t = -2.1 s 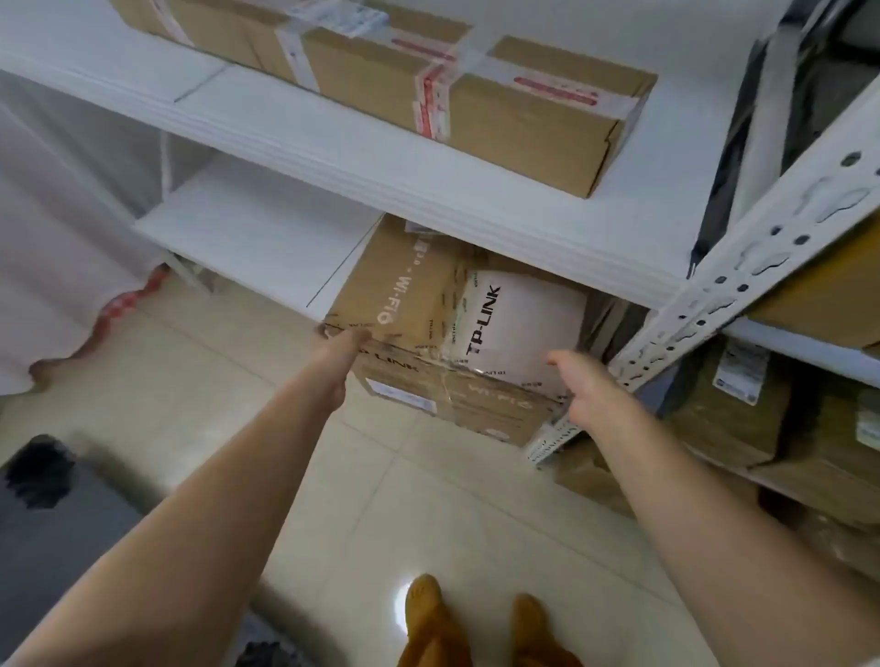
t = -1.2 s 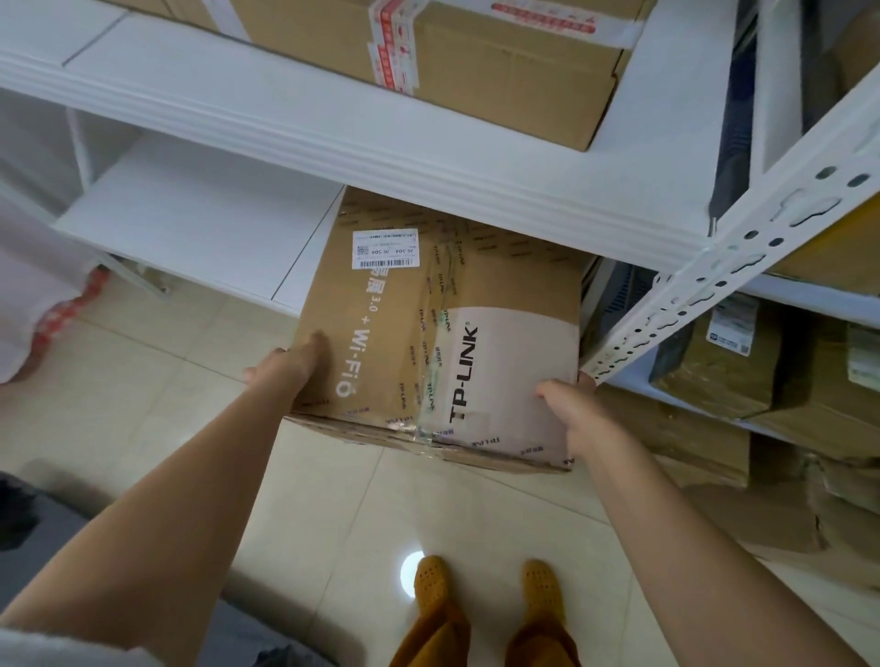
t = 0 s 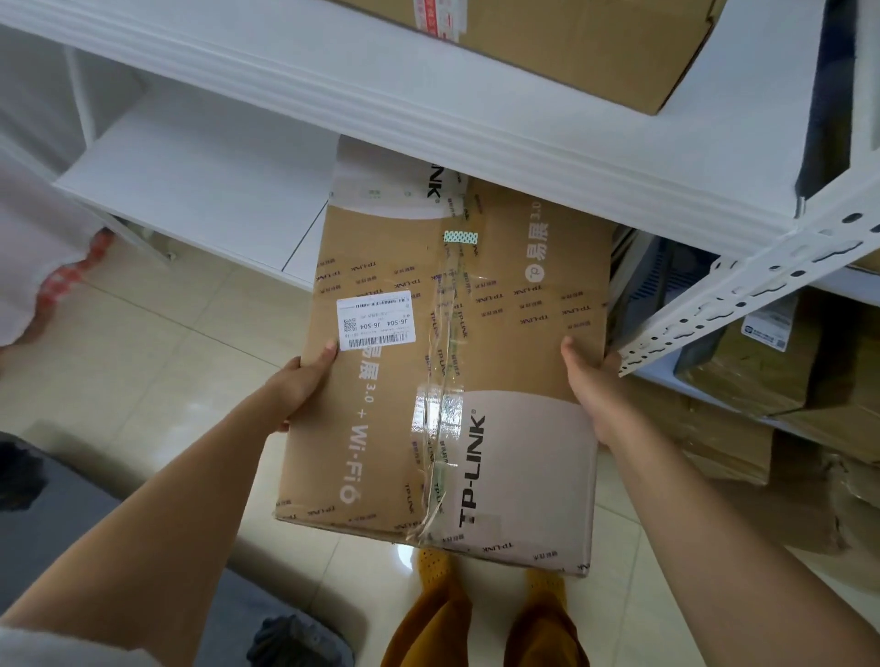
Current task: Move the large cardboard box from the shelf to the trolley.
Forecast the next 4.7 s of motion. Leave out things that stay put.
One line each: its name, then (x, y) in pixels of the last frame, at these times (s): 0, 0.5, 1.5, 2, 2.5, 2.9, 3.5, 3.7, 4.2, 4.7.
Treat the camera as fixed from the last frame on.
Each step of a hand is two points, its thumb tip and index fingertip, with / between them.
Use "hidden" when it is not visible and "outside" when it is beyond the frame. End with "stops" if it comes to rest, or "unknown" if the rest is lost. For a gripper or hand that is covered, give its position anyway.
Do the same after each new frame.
TP-LINK cardboard box: (451, 351) (447, 343) (353, 514) outside outside outside outside outside outside outside
left hand: (335, 330)/(315, 364) (360, 310)/(325, 317) (244, 547)/(239, 557) outside outside outside outside outside outside outside
right hand: (561, 325)/(596, 347) (561, 332)/(600, 329) (449, 434)/(455, 392) (277, 647)/(278, 580) outside outside outside outside outside outside

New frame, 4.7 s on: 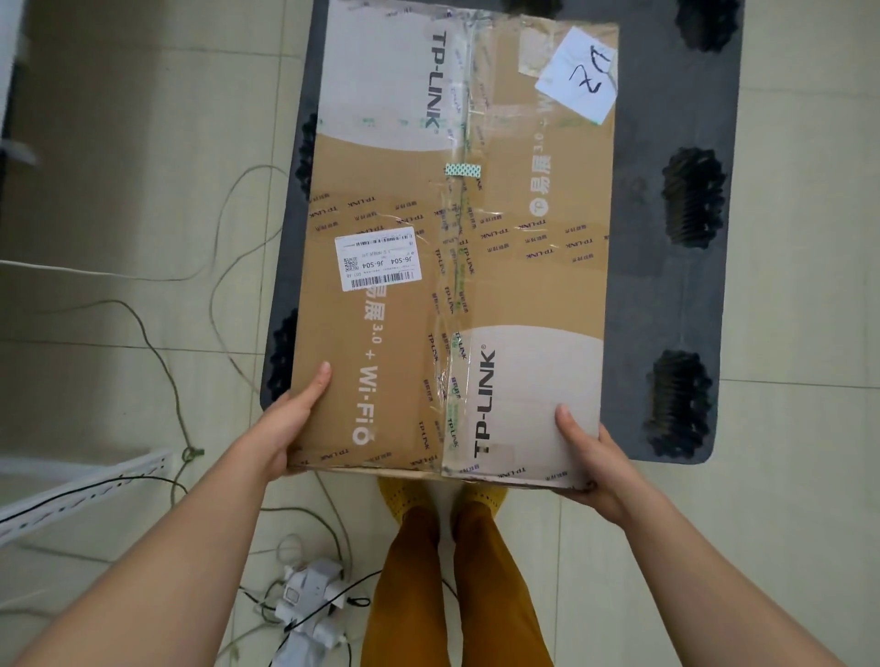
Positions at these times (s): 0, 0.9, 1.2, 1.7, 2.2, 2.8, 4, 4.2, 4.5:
TP-LINK cardboard box: (454, 248) (452, 101) (453, 47) (463, 32) (431, 18) (399, 28) hidden hidden hidden
left hand: (335, 362)/(333, 393) (316, 250)/(280, 219) (335, 213)/(321, 158) (334, 205)/(318, 139) (315, 165)/(293, 124) (295, 166)/(282, 90) (709, 90)/(704, 85) unknown
right hand: (554, 407)/(563, 415) (592, 256)/(590, 241) (543, 214)/(574, 171) (561, 226)/(578, 190) (532, 170)/(556, 138) (512, 161)/(518, 125) outside unknown

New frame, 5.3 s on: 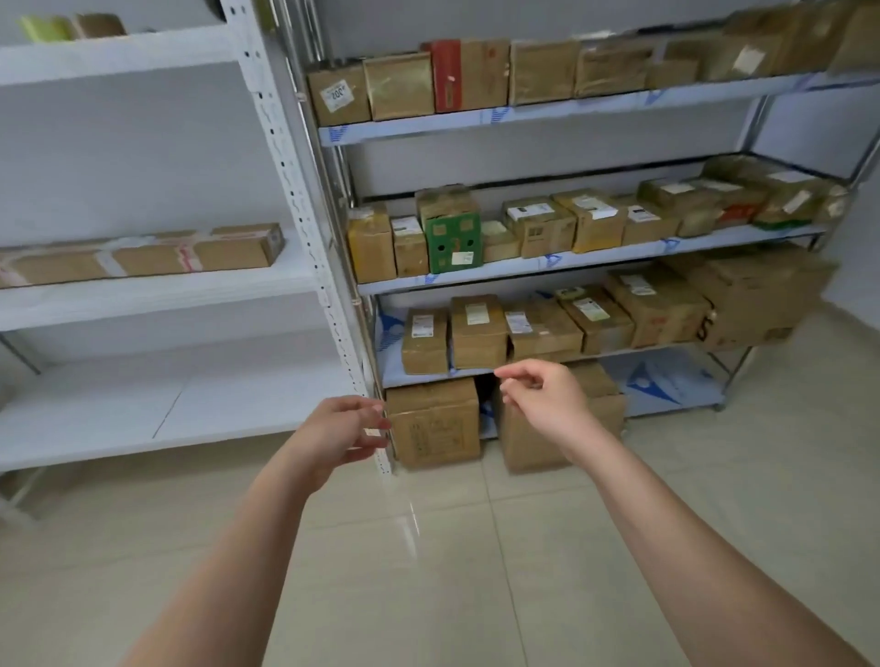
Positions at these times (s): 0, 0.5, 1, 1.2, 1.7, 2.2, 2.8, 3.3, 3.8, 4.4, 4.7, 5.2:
worn, taped cardboard box with torn corners: (561, 419) (561, 419) (561, 419) (561, 419) (546, 417) (545, 425) (551, 454) (549, 452) (554, 471) (579, 493) (589, 512) (597, 561)
left hand: (379, 408)/(387, 409) (511, 331)/(518, 332) (541, 336)/(547, 335) (552, 358)/(555, 358) (544, 391)/(527, 389) (537, 406)/(520, 417) (542, 455)/(532, 466) (533, 431)/(533, 431) (534, 447)/(520, 449) (542, 443)/(527, 448) (547, 467)/(531, 471) (547, 530)/(530, 535)
right hand: (507, 380)/(491, 371) (622, 324)/(613, 315) (640, 322)/(633, 316) (647, 341)/(638, 339) (619, 389)/(616, 383) (625, 406)/(628, 410) (634, 455)/(647, 462) (614, 422)/(625, 424) (613, 426)/(633, 431) (626, 431)/(646, 438) (642, 444)/(661, 447) (647, 472)/(661, 466)

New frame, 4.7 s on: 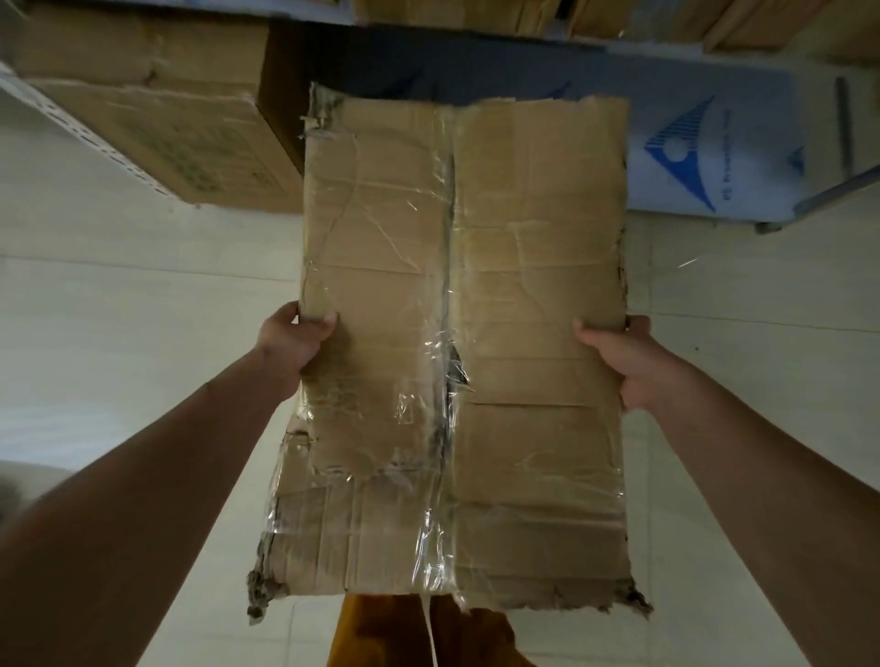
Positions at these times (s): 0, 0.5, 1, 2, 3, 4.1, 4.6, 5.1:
worn, taped cardboard box with torn corners: (457, 351) (377, 519) outside outside outside outside outside outside
left hand: (336, 311)/(315, 303) (189, 504)/(176, 484) outside outside outside outside outside outside
right hand: (568, 315)/(608, 324) (511, 427)/(562, 408) (67, 588)/(151, 523) outside outside outside outside outside

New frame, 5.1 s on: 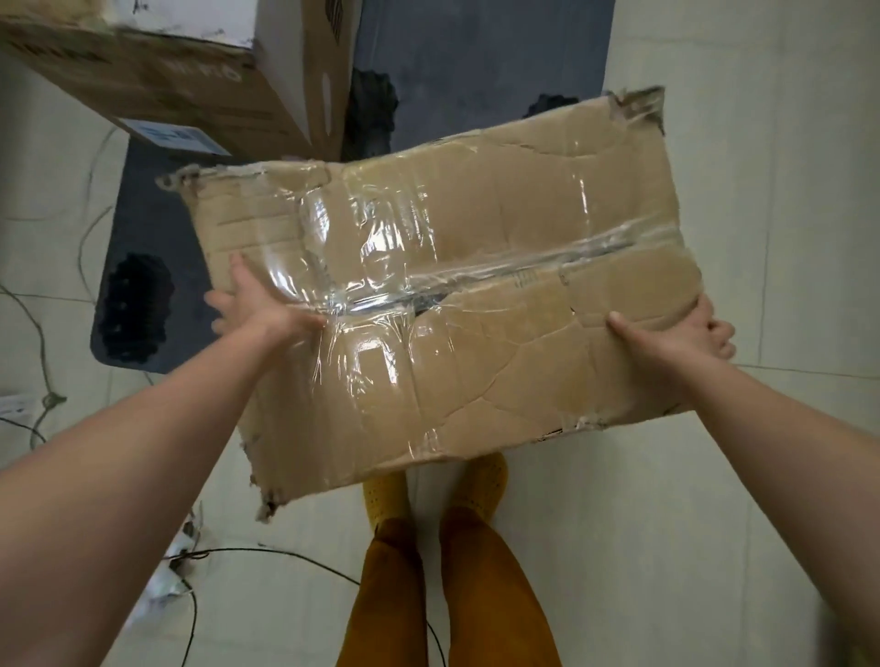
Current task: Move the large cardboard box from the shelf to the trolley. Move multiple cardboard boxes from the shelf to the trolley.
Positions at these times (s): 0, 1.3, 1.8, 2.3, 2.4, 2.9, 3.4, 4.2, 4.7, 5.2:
worn, taped cardboard box with torn corners: (447, 296) (488, 244) (477, 242) (527, 235) (537, 223) (487, 143) (482, 96) outside outside outside
left hand: (332, 319)/(238, 254) (387, 347)/(350, 346) (386, 367)/(366, 356) (397, 318)/(389, 298) (386, 301)/(365, 280) (330, 303)/(303, 288) (336, 242)/(299, 221) (365, 78)/(357, 84) (357, 89)/(335, 72) (311, 127)/(312, 113)
right hand: (609, 315)/(701, 299) (486, 436)/(481, 461) (589, 384)/(708, 369) (591, 422)/(681, 430) (603, 431)/(659, 432) (568, 324)/(601, 308) (561, 280)/(575, 265) (538, 116)/(588, 85) (538, 130)/(585, 87) (517, 152)/(572, 86)

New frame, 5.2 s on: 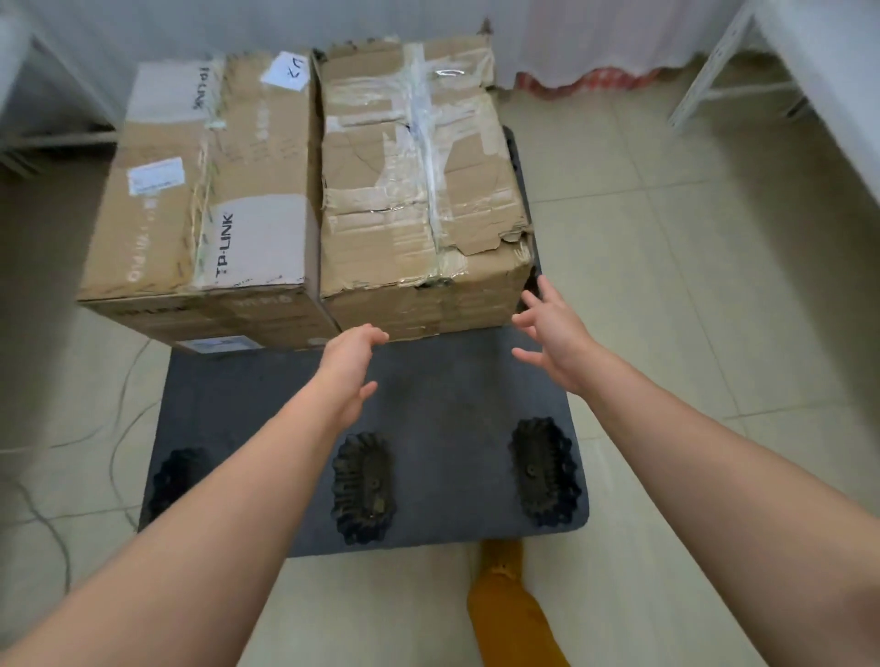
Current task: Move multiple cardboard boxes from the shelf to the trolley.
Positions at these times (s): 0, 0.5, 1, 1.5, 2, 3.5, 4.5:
left hand: (385, 337)/(380, 326) (838, 409)/(777, 357) unknown
right hand: (521, 324)/(540, 277) outside unknown

